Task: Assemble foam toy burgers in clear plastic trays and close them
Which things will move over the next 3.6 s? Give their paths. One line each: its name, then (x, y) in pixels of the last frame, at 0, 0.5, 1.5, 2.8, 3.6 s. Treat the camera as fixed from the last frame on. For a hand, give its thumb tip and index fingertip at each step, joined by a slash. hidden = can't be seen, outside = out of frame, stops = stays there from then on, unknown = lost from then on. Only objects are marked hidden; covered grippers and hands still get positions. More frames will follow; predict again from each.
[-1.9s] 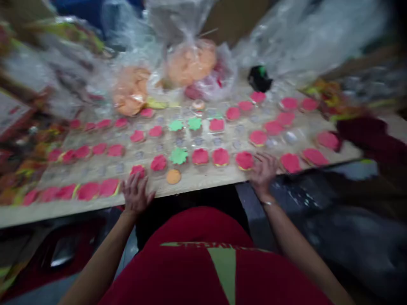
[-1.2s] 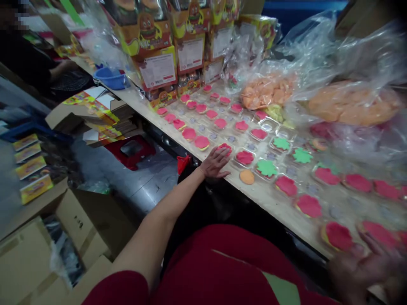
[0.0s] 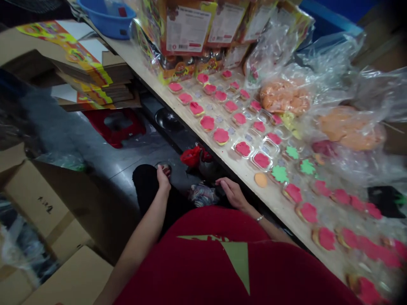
left hand: (158, 166)/(166, 166) (165, 167)/(173, 169) (194, 176)/(194, 179) (195, 173)/(195, 175) (193, 172)/(196, 174)
right hand: (222, 182)/(216, 183) (258, 195)/(247, 198) (345, 209)/(320, 204) (315, 210)/(295, 206) (293, 200)/(276, 200)

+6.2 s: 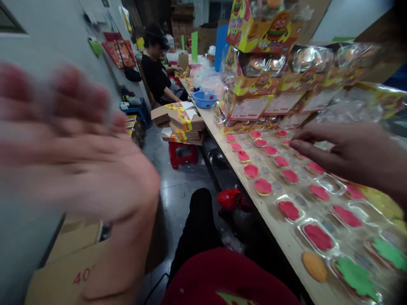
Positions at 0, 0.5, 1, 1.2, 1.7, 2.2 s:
right hand: (294, 148)/(294, 147) (262, 193)/(266, 198) (268, 204)/(269, 208) (275, 204)/(273, 208) (272, 209)/(273, 215) (264, 206)/(265, 220)

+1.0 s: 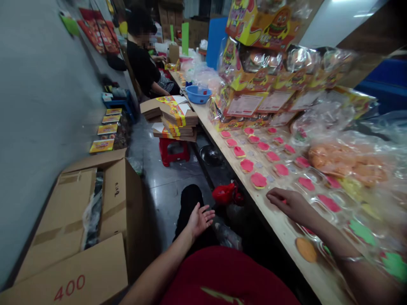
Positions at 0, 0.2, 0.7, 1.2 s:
right hand: (268, 196)/(268, 201) (275, 196)/(273, 200) (273, 202)/(272, 207) (270, 198)/(268, 212)

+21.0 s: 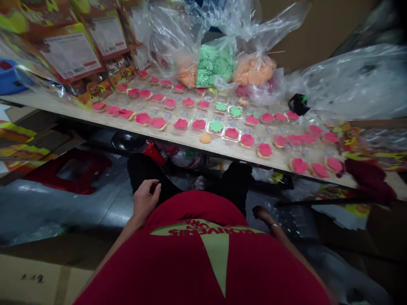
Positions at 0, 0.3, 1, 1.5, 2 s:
clear bag of green foam lettuce pieces: (215, 65) (215, 65) (215, 65) (215, 65) (210, 52)
left hand: (160, 185)/(159, 183) (158, 178)/(158, 176) (161, 163)/(162, 162) (178, 101)/(178, 104) (211, 60)/(213, 62)

